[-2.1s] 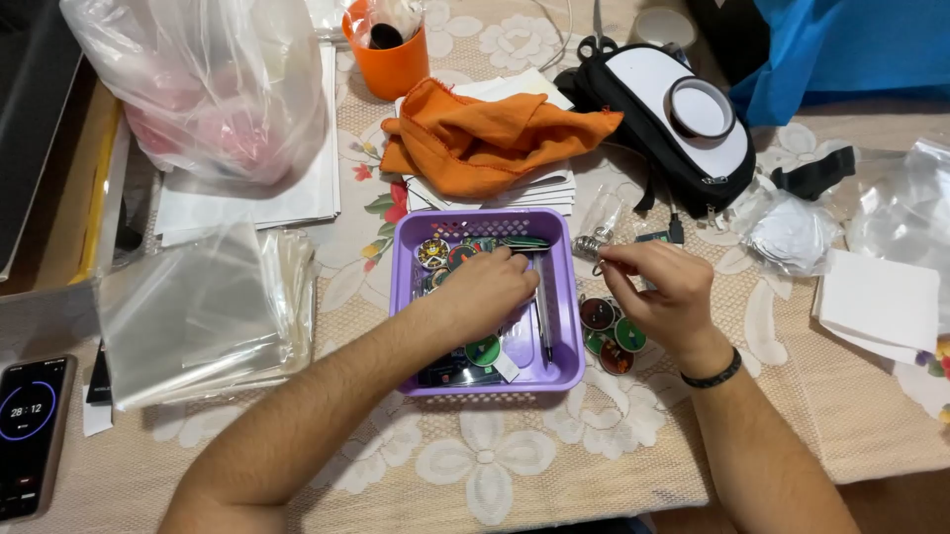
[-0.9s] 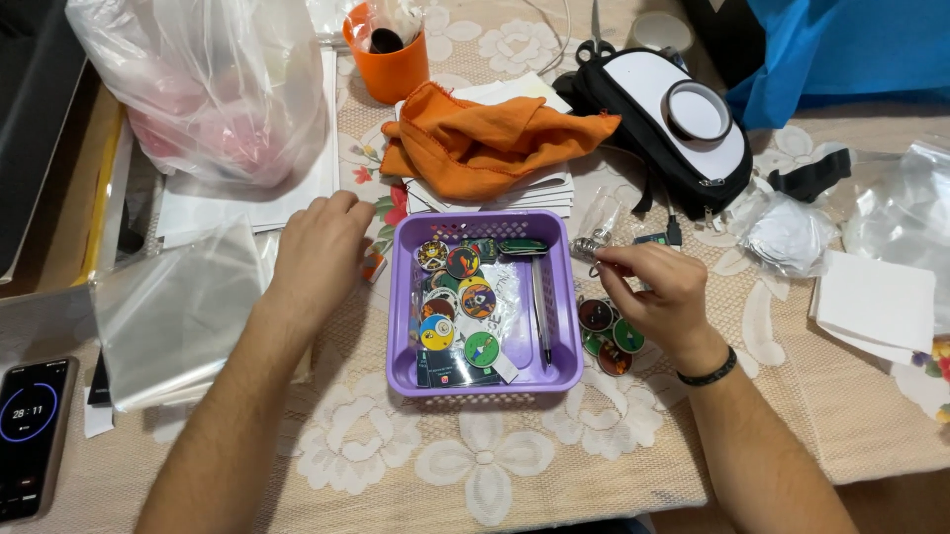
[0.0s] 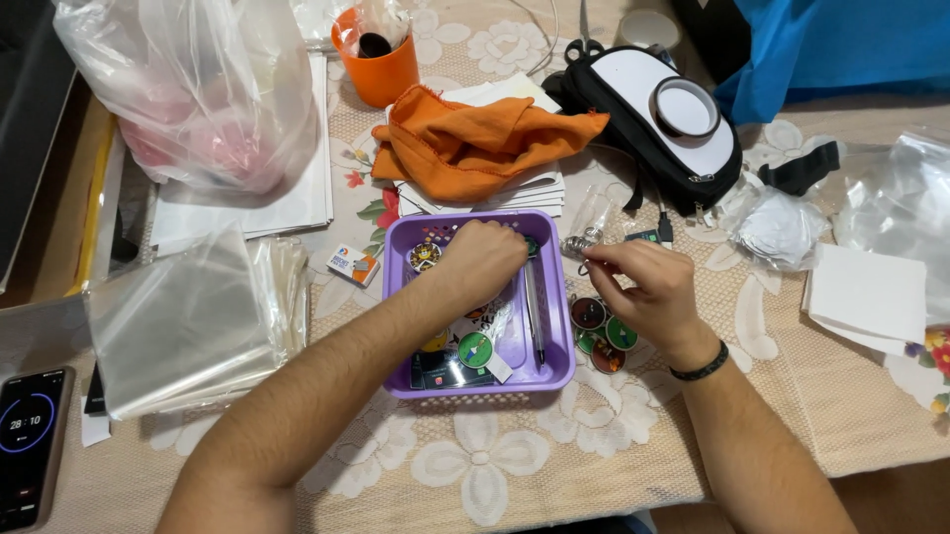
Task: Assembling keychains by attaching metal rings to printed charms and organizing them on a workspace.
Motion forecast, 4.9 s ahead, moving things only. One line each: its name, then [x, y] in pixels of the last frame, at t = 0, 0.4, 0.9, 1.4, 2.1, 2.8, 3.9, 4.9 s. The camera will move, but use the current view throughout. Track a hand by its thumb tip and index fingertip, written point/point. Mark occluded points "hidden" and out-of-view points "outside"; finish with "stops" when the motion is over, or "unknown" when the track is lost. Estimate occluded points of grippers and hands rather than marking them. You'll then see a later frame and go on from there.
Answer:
green oblong tag charm: [530, 245] [523, 249] [512, 257] [487, 273] [432, 226] [405, 244] [458, 267] [454, 275]
metal key ring: [585, 267] [586, 266] [581, 267] [564, 273] [506, 298] hidden [511, 276] [501, 284]
left hand: [505, 257]/[508, 257] [511, 254]/[514, 258] [515, 257]/[510, 246] [485, 268]/[478, 264] [446, 235]/[460, 220] [410, 265]/[443, 248] [472, 278]/[474, 291] [475, 300]/[460, 290]
right hand: [588, 256]/[582, 255] [587, 255]/[582, 254] [584, 254]/[577, 256] [566, 267]/[561, 262] [511, 302]/[507, 292] [516, 339]/[494, 329] [521, 272]/[525, 266] [510, 281]/[509, 275]

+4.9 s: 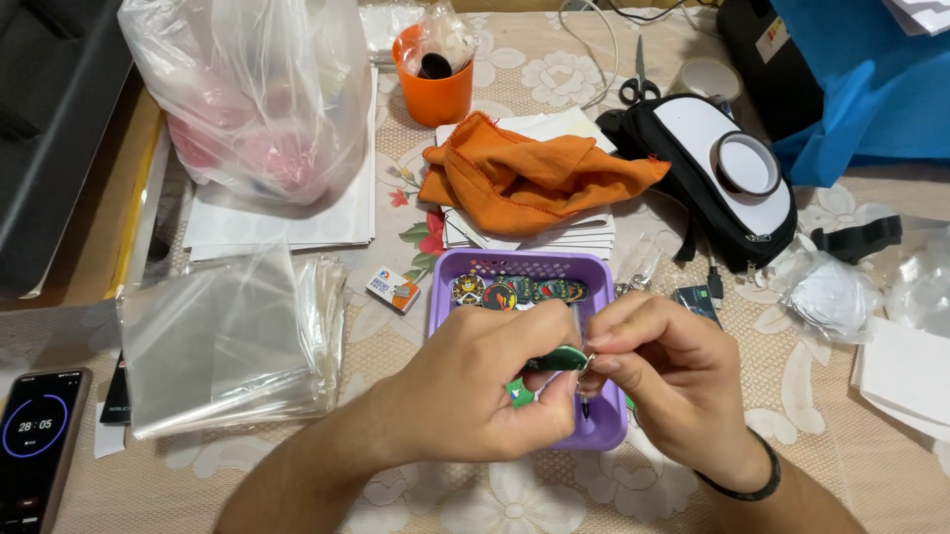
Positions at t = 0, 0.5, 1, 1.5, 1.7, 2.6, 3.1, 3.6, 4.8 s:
green oblong tag charm: [557, 359] [568, 378] hidden [611, 321] [634, 363] [634, 390] [623, 319] [634, 322] hidden
metal key ring: [588, 360] [585, 372] [607, 325] [609, 332] [643, 362] [629, 378] [594, 329] [602, 327] [623, 335]
left hand: [566, 381]/[553, 369] [557, 382]/[533, 392] [566, 314]/[597, 333] [565, 326]/[578, 310] [591, 365]/[563, 381] [604, 427]/[592, 419] [586, 336]/[596, 319] [587, 335]/[600, 320] [583, 338]/[594, 339]
right hand: [598, 359]/[597, 352] [596, 364]/[598, 361] [615, 305]/[615, 308] [617, 322]/[622, 309] [663, 387]/[654, 367] [633, 375]/[641, 360] [601, 321]/[600, 322] [607, 319]/[607, 331] [627, 329]/[645, 349]

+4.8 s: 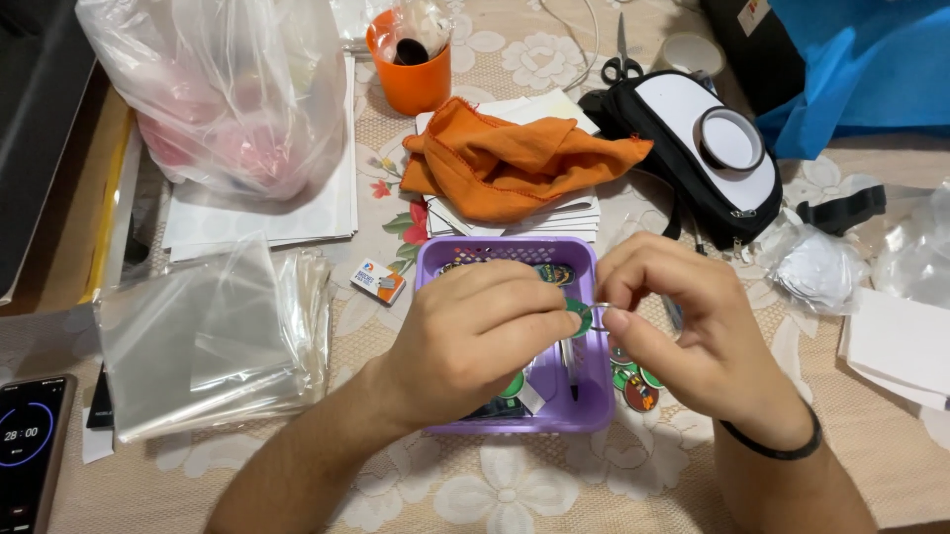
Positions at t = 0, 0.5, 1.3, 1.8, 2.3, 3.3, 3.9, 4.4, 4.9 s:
green oblong tag charm: hidden [676, 357] [637, 366] stops
metal key ring: [600, 316] [640, 319] hidden hidden hidden hidden hidden hidden hidden
small clear bag of key rings: [622, 258] [622, 258] [622, 258] [622, 269] [595, 335] [617, 365] [613, 338] [590, 344] [657, 300]
left hand: [557, 320]/[570, 321] [583, 353]/[571, 349] [563, 359]/[545, 357] [570, 350]/[551, 347] [599, 367]/[629, 307] [580, 345]/[599, 307] [584, 339]/[592, 306] [600, 365]/[607, 330] [588, 360]/[596, 315]
right hand: [602, 309]/[622, 329] [642, 322]/[650, 334] [632, 226]/[647, 213] [619, 237]/[632, 229] [608, 302]/[622, 278] [655, 383]/[619, 365] [699, 325]/[690, 319] [649, 393]/[643, 374] [660, 310]/[661, 309]

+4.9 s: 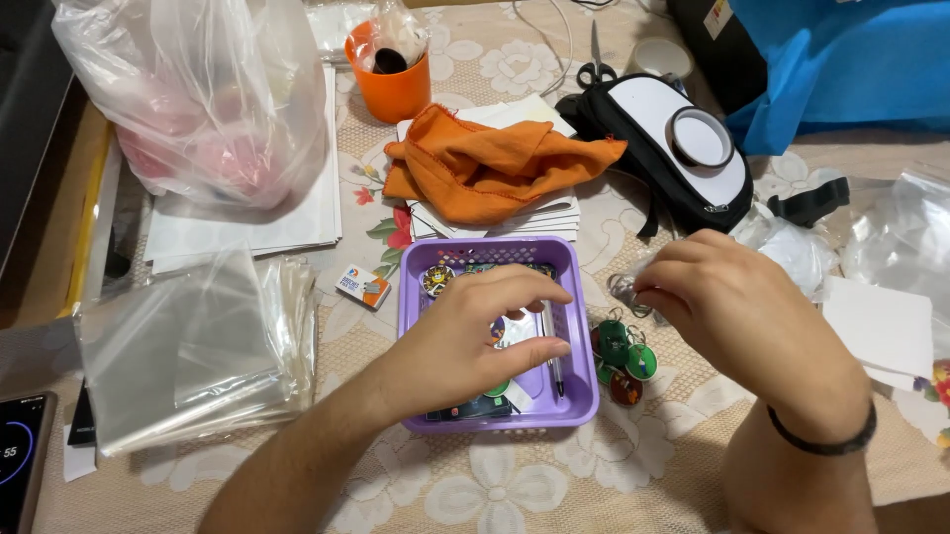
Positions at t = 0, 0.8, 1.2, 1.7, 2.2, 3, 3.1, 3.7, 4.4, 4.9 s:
small clear bag of key rings: [631, 288] hidden hidden hidden hidden [604, 302] stops
metal key ring: hidden [574, 290] [574, 341] [555, 326] [571, 304] [564, 325] [565, 323] [533, 359] [533, 342] [533, 345]
round purple and orange charm: hidden hidden hidden hidden [489, 329] [497, 335] [497, 336] [501, 340] [508, 345] [509, 348]
left hand: [567, 348]/[573, 304] [573, 364]/[571, 312] [573, 367]/[560, 354] [564, 349]/[553, 345] [509, 295]/[516, 286] [476, 339]/[499, 337] [480, 337]/[501, 337] [519, 347]/[521, 322] [526, 360]/[529, 340] [525, 364]/[531, 345]
right hand: [638, 300]/[639, 300] [576, 287]/[569, 287] [571, 331]/[560, 320] [557, 353]/[546, 306] [562, 327]/[568, 286] [564, 338]/[564, 310] [565, 340]/[565, 310] [539, 368]/[543, 355] [539, 337]/[533, 335] [539, 345]/[536, 333]

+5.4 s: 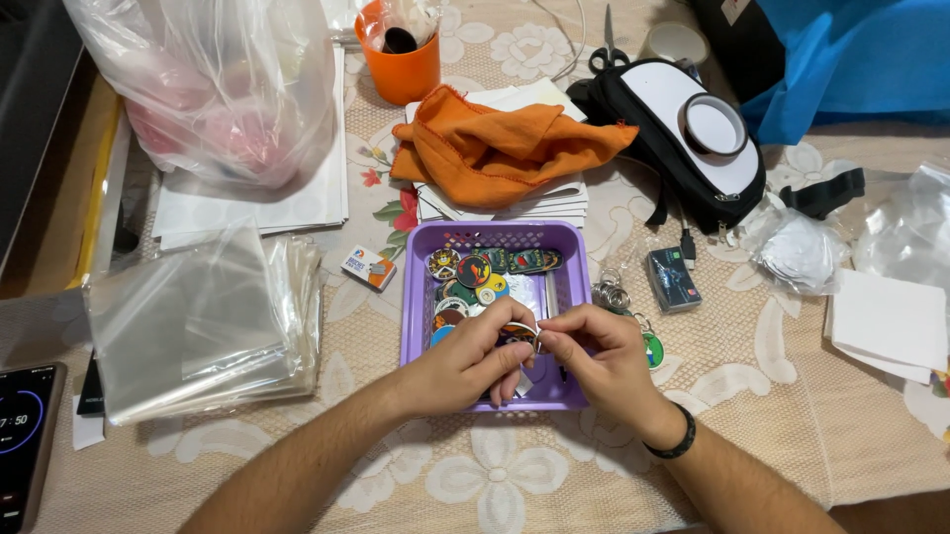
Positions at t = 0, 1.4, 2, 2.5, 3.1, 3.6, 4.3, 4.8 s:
metal key ring: [539, 337] [533, 359] [547, 346] [548, 349] [545, 350] [549, 347] [585, 330] [606, 319]
round purple and orange charm: [517, 338] [516, 364] [539, 359] [532, 355] [542, 363] [542, 360] hidden hidden
left hand: [526, 346]/[538, 337] [520, 377]/[513, 364] [545, 360]/[527, 370] [538, 357]/[542, 352] [540, 358]/[548, 364] [545, 358]/[551, 364] [515, 330]/[528, 326] [499, 310]/[511, 309]
right hand: [543, 331]/[541, 326] [544, 355]/[543, 351] [555, 335]/[555, 338] [558, 344]/[552, 336] [550, 343]/[545, 336] [549, 338]/[543, 336] [639, 249]/[646, 254] [616, 327]/[620, 324]

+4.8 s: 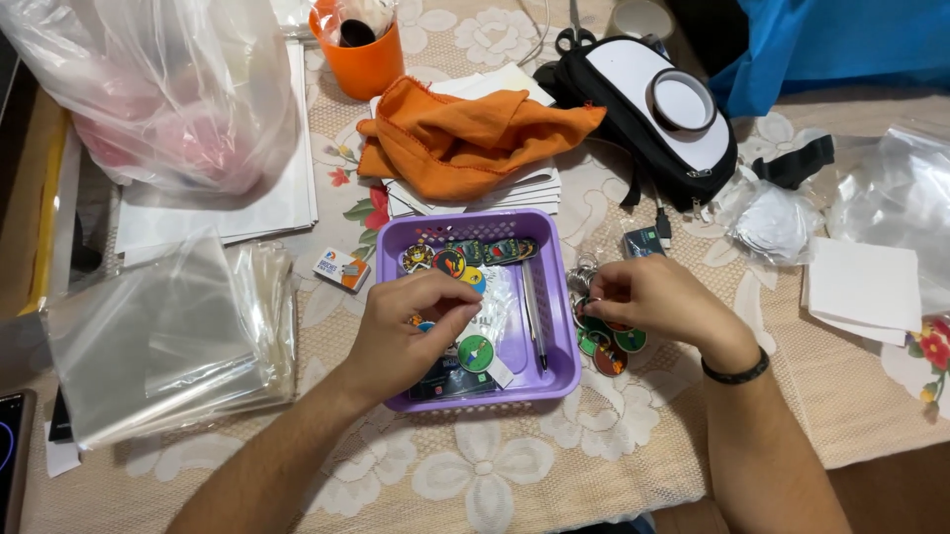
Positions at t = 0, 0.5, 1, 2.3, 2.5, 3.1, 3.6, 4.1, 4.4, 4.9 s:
small clear bag of key rings: [583, 274] [583, 274] [542, 265] [486, 303] [459, 285] [547, 247] [575, 258] [575, 258] [575, 258] hidden
metal key ring: hidden hidden hidden [531, 293] [573, 333] [581, 217] [589, 217] [568, 187] [520, 235] [509, 255]
round dark charm with red and yellow print: [448, 263] [448, 263] hidden hidden hidden hidden hidden hidden [452, 266] [471, 272]
left hand: [470, 303]/[482, 301] [471, 305]/[483, 300] [512, 351]/[485, 250] [470, 318]/[479, 281] [480, 312]/[472, 283] [492, 325]/[474, 229] [464, 263]/[468, 241] [452, 277]/[457, 255] [453, 276]/[458, 250] [484, 273]/[506, 255]
right hand: [592, 311]/[597, 308] [596, 229]/[608, 207] [549, 281]/[565, 282] [542, 293]/[535, 285] [577, 320]/[563, 313] [584, 216]/[588, 214] [588, 216]/[602, 222] [567, 205]/[571, 194] [518, 238]/[520, 218] [515, 253]/[508, 239]

